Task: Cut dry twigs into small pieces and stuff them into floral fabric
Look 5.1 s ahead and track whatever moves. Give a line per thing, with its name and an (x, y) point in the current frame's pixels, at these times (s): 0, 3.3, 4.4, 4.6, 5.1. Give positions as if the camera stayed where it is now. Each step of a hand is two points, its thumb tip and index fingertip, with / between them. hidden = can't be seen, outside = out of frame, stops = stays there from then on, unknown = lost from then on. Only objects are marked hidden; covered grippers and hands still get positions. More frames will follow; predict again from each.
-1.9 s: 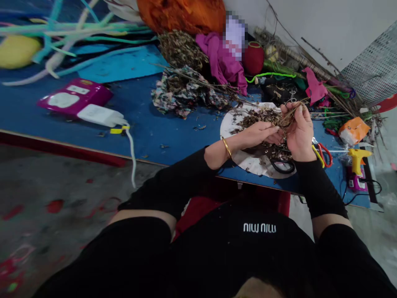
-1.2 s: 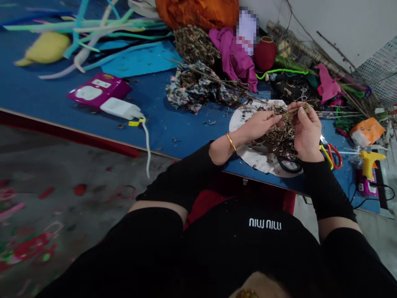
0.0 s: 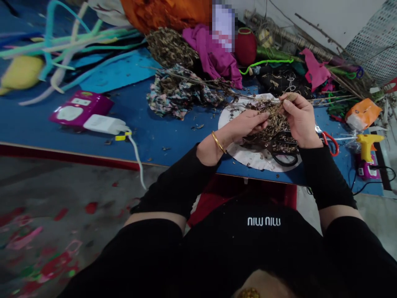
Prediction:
dark metal scissors: (282, 156) (274, 148) (299, 121) (296, 126) (294, 127)
bunch of dry leafy twigs: (276, 112) (275, 119) (268, 119) stops
left hand: (276, 111)/(264, 128) (267, 113)/(264, 118) (258, 108)/(252, 123) (261, 112)/(253, 125) (261, 117)/(252, 128)
right hand: (280, 98)/(282, 99) (283, 154)/(273, 136) (291, 134)/(296, 121) (287, 137)/(292, 124) (290, 136)/(289, 128)

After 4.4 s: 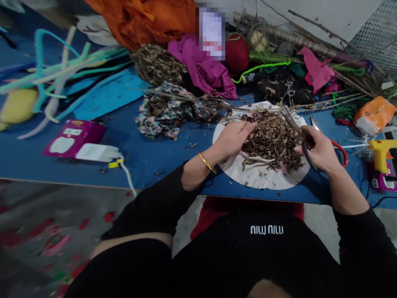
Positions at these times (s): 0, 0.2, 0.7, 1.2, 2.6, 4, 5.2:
dark metal scissors: (301, 135) (297, 140) (295, 140) (293, 144) (288, 143) stops
left hand: (254, 122)/(248, 138) (257, 126)/(249, 140) (258, 131)/(250, 143) (255, 128)/(249, 141) (260, 139)/(247, 149) (256, 131)/(246, 143) (262, 138)/(246, 147)
right hand: (293, 148)/(298, 130) (289, 151)/(293, 133) (292, 148)/(291, 138) (287, 151)/(290, 139) (291, 154)/(289, 143) (289, 152)/(289, 139) (289, 152)/(288, 144)

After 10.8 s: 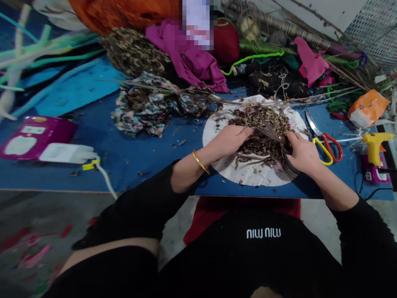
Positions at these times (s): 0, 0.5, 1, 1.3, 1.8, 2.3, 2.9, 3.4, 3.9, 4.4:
left hand: (252, 129)/(241, 141) (255, 131)/(243, 143) (256, 133)/(244, 145) (255, 134)/(244, 145) (255, 130)/(243, 142) (254, 134)/(246, 142) (255, 135)/(246, 146) (255, 139)/(247, 148) stops

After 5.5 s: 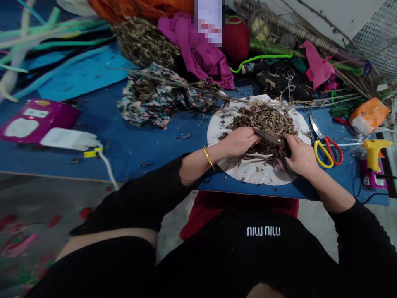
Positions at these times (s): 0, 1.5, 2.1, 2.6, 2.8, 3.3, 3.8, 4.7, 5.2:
left hand: (260, 137)/(252, 143) (261, 139)/(253, 145) (261, 134)/(260, 137) (264, 141)/(262, 148) (265, 141)/(261, 148) (264, 142)/(260, 149) (266, 142)/(260, 148) (261, 145)/(272, 130) (267, 140)/(261, 141)

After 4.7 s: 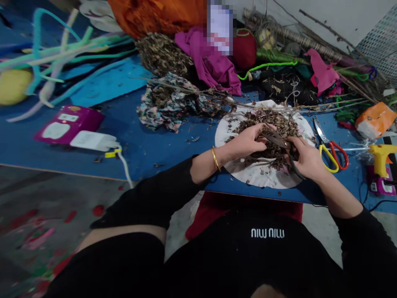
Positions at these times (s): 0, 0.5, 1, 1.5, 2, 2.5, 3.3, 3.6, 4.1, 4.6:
left hand: (265, 149)/(276, 134) (272, 143)/(266, 145) (267, 139)/(268, 147) (270, 137)/(267, 148) (269, 141)/(268, 150) (269, 141)/(269, 150) (271, 138)/(271, 144) (266, 134)/(267, 138) (268, 137)/(268, 138) (265, 140)/(266, 145)

